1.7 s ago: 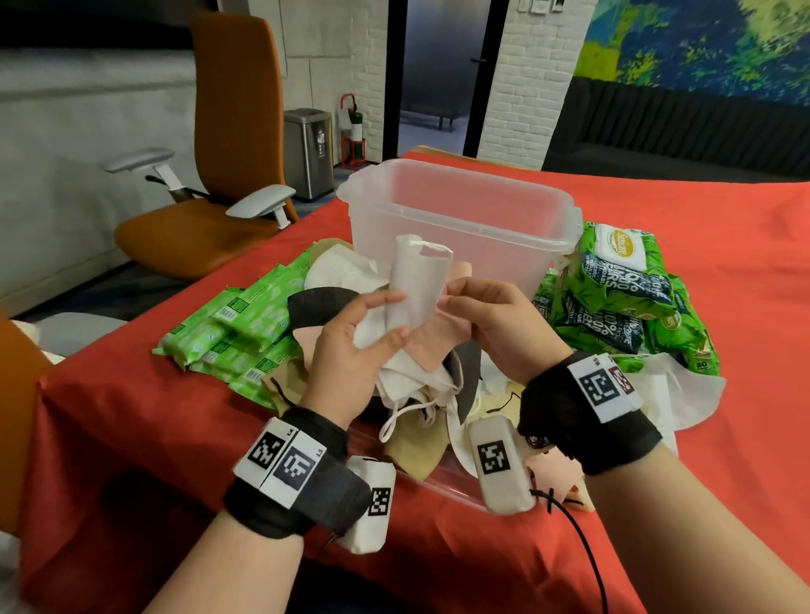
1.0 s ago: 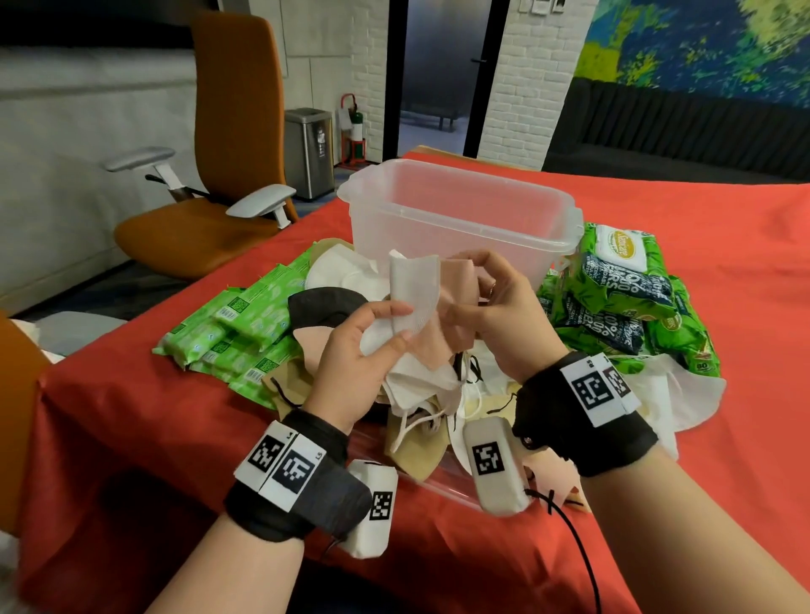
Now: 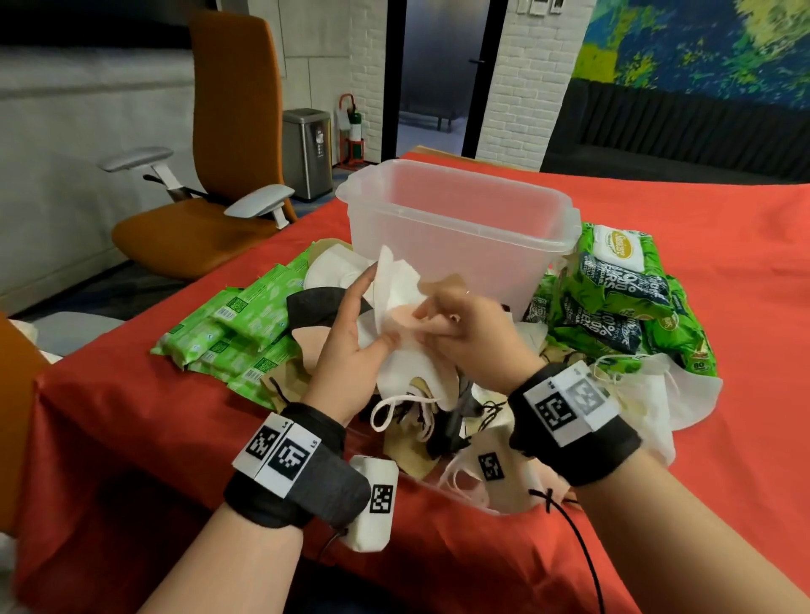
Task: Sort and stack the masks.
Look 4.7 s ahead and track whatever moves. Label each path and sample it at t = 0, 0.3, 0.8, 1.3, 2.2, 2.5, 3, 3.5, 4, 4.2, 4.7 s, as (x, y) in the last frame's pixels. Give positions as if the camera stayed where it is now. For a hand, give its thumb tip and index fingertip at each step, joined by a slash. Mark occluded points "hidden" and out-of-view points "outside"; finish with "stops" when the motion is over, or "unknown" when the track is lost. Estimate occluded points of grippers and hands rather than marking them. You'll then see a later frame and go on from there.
stack of assorted face masks: (408, 348) (405, 351) (405, 345) (409, 352) (422, 373) (420, 378) (407, 341) (408, 323) (418, 332) (421, 333) (401, 325)
pink face mask: (411, 323) (408, 328) (412, 304) (435, 324) (476, 336) (481, 344) (504, 283) (444, 340) (443, 361) (446, 365) (507, 319)
left hand: (400, 331)/(385, 264) (388, 337)/(371, 266) (396, 324)/(383, 254) (418, 332)/(423, 309) (419, 350)/(445, 319) (426, 351)/(449, 329) (388, 313)/(398, 298) (415, 321)/(391, 268) (440, 358)/(424, 277) (435, 356)/(427, 287) (391, 312)/(395, 276)
right hand: (425, 329)/(422, 325) (430, 341)/(431, 339) (428, 324)/(420, 315) (434, 309)/(455, 273) (449, 307)/(450, 230) (444, 323)/(442, 297) (506, 255)/(512, 230) (451, 305)/(448, 297) (443, 320)/(452, 321) (439, 331)/(460, 339) (507, 284)/(520, 271)

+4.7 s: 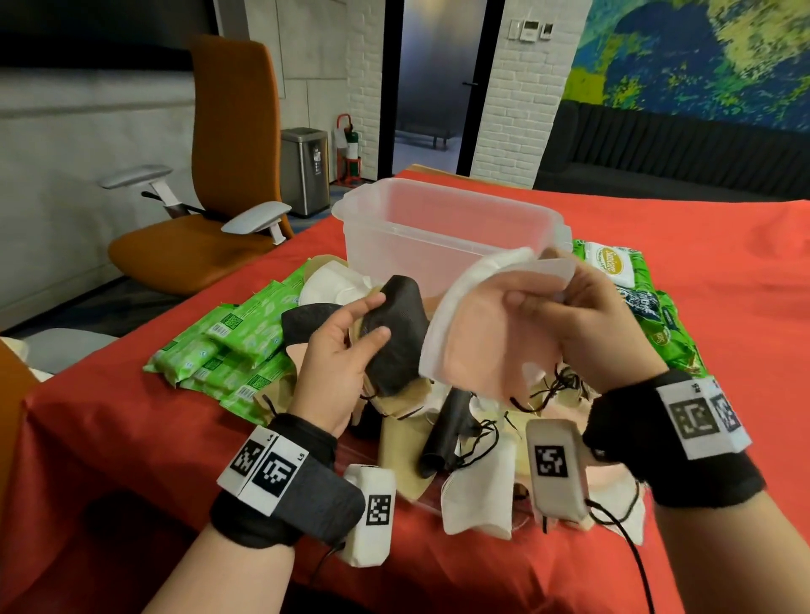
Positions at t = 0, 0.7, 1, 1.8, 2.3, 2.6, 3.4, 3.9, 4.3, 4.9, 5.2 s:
stack of assorted face masks: (395, 342) (399, 351) (423, 354) (424, 371) (428, 372) (424, 367) (423, 367) (402, 360) (405, 350) (425, 366) (425, 368)
pink face mask: (500, 335) (474, 341) (440, 365) (433, 380) (443, 381) (435, 371) (442, 380) (461, 347) hidden hidden hidden
left hand: (385, 328)/(389, 293) (403, 337)/(400, 302) (401, 323)/(421, 312) (419, 342)/(417, 310) (433, 356)/(430, 326) (424, 354)/(417, 309) (420, 341)/(426, 324) (408, 349)/(415, 303) (393, 309)/(420, 319) (415, 339)/(425, 332) (425, 356)/(427, 327)
right hand: (499, 301)/(512, 288) (470, 315)/(484, 268) (424, 331)/(450, 260) (421, 347)/(440, 313) (437, 343)/(455, 300) (431, 336)/(452, 316) (442, 341)/(440, 338) (456, 319)/(471, 311) (420, 381)/(400, 375) (425, 343)/(425, 330) (428, 345)/(433, 297)

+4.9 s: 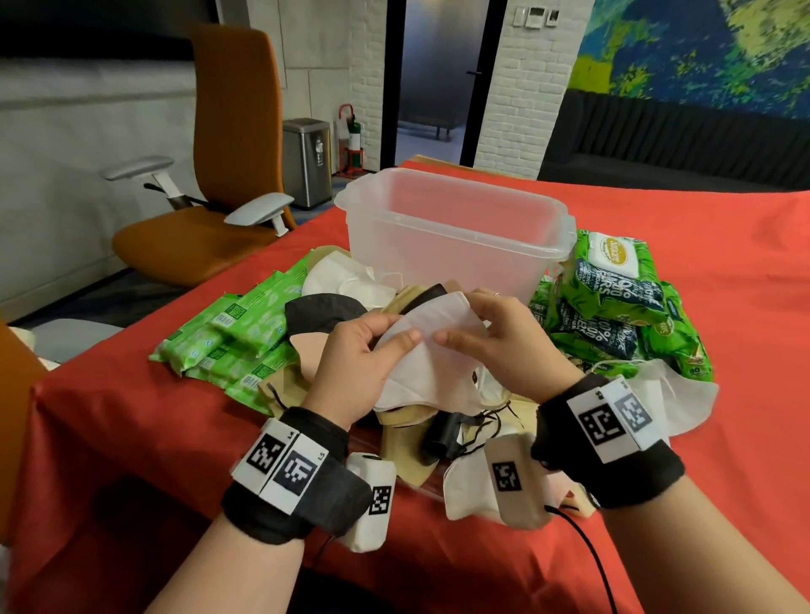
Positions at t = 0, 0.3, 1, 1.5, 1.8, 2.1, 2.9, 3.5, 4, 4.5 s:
stack of assorted face masks: (428, 354) (428, 356) (424, 366) (417, 365) (421, 364) (389, 350) (402, 358) (392, 354) (400, 353) (413, 319)
left hand: (418, 328)/(428, 321) (427, 345)/(430, 316) (419, 340)/(422, 317) (404, 345)/(414, 334) (418, 335)/(419, 319) (380, 318)/(389, 301) (408, 327)/(409, 318) (353, 286)/(401, 310) (385, 317)/(404, 312) (378, 294)/(397, 302)
right hand: (428, 332)/(428, 319) (431, 334)/(436, 286) (435, 334)/(441, 330) (431, 340)/(430, 335) (453, 329)/(454, 324) (518, 267)/(525, 256) (439, 343)/(447, 327) (457, 292)/(466, 294) (413, 323)/(418, 293) (426, 305)/(447, 313)

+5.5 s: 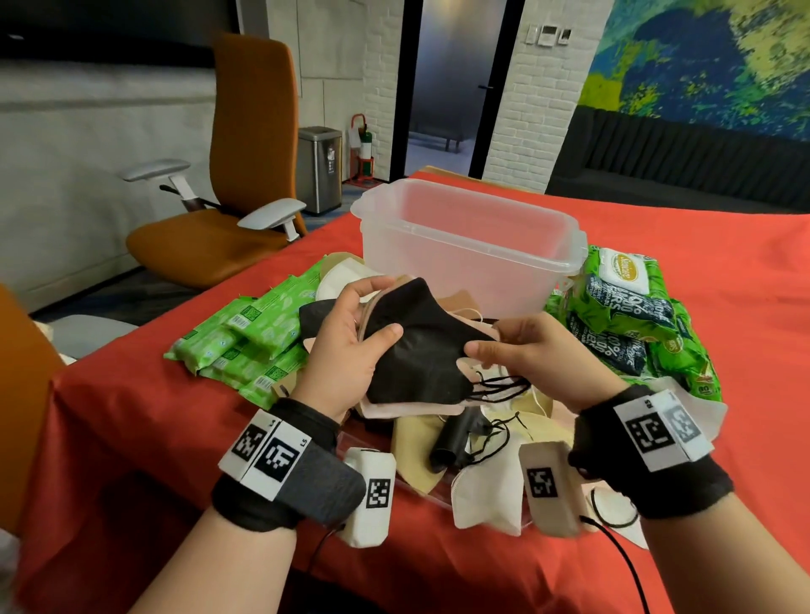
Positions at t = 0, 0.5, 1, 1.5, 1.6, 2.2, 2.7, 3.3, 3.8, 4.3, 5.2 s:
stack of assorted face masks: (418, 348) (423, 358) (444, 332) (455, 358) (441, 353) (432, 361) (455, 371) (443, 362) (440, 363) (439, 365) (428, 364)
white face mask: (487, 489) (487, 489) (487, 489) (487, 489) (487, 489) (531, 390) (505, 385) (536, 326) (464, 371) (460, 380) (448, 375)
beige face mask with black loops: hidden hidden hidden hidden hidden (549, 445) (549, 445) (549, 445) (549, 445) (549, 445) (536, 458)
left hand: (399, 326)/(397, 280) (418, 331)/(419, 275) (409, 293)/(402, 273) (434, 360)/(460, 339) (433, 353)/(443, 333) (425, 347)/(438, 337) (463, 360)/(468, 348) (432, 323)/(450, 338) (430, 355)/(438, 338) (416, 352)/(442, 338) (399, 350)/(424, 334)
right hand: (455, 348)/(480, 366) (432, 335)/(429, 309) (458, 317)/(462, 282) (475, 343)/(479, 312) (488, 379)/(495, 340) (517, 367)/(528, 380) (489, 352)/(481, 344) (532, 310)/(560, 330) (497, 355)/(492, 350) (497, 429)/(511, 391) (524, 409)/(509, 412)

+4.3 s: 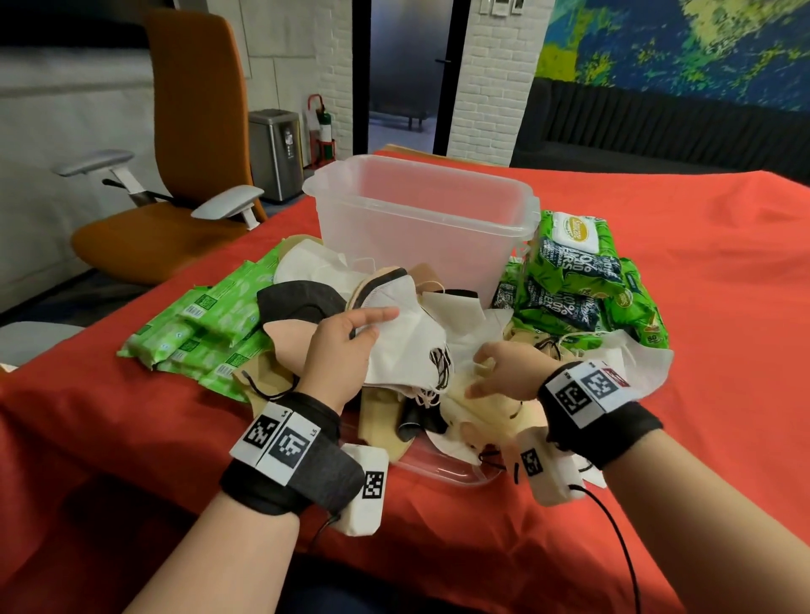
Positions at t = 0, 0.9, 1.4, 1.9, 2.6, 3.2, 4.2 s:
stack of assorted face masks: (400, 335) (390, 336) (390, 337) (390, 337) (400, 320) (390, 320) (401, 332)
white face mask: (405, 339) (396, 338) (393, 338) (394, 338) (399, 284) (385, 340) (389, 353)
beige face mask with black loops: (483, 408) (488, 412) (483, 412) (483, 374) (431, 357) (456, 327) (437, 331)
pink face mask with black loops: (506, 441) (506, 441) (524, 433) (527, 386) (467, 323) (398, 314) hidden
left hand: (377, 325)/(400, 308) (360, 326)/(383, 307) (359, 329)/(381, 312) (367, 325)/(382, 311) (406, 326)/(408, 302) (379, 295)/(402, 293) (398, 324)/(403, 293)
right hand: (463, 394)/(475, 358) (487, 372)/(474, 377) (494, 407)/(523, 372) (504, 338)/(502, 341) (458, 286)/(479, 276) (468, 297)/(495, 304) (449, 312)/(464, 312)

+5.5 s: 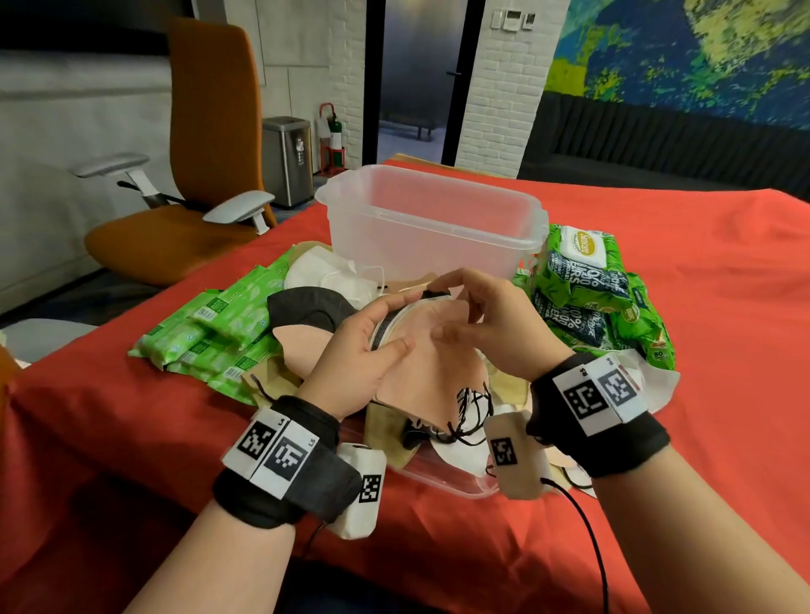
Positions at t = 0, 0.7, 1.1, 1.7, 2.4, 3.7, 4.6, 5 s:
stack of assorted face masks: (424, 357) (427, 357) (430, 324) (440, 357) (439, 353) (428, 351) (391, 333) (395, 333)
pink face mask with black loops: (433, 365) (430, 359) (430, 324) (442, 364) (443, 356) (431, 353) (387, 351) (392, 361)
white face mask with white loops: (648, 377) (648, 377) (648, 377) (648, 377) (648, 377) (594, 291) (485, 314) (481, 282)
pale yellow-beige face mask: hidden hidden hidden hidden hidden (517, 266) (404, 292) (415, 313)
left hand: (411, 336)/(425, 289) (397, 353)/(427, 294) (388, 289)/(365, 266) (424, 361)/(448, 329) (429, 347)/(442, 332) (423, 328)/(437, 327) (384, 333)/(372, 293) (392, 334)/(412, 314)
right hand: (430, 333)/(428, 294) (423, 320)/(441, 276) (448, 293)/(487, 239) (454, 312)/(477, 236) (566, 332)/(594, 311) (557, 271)/(564, 268) (472, 313)/(470, 306) (472, 269)/(460, 270)

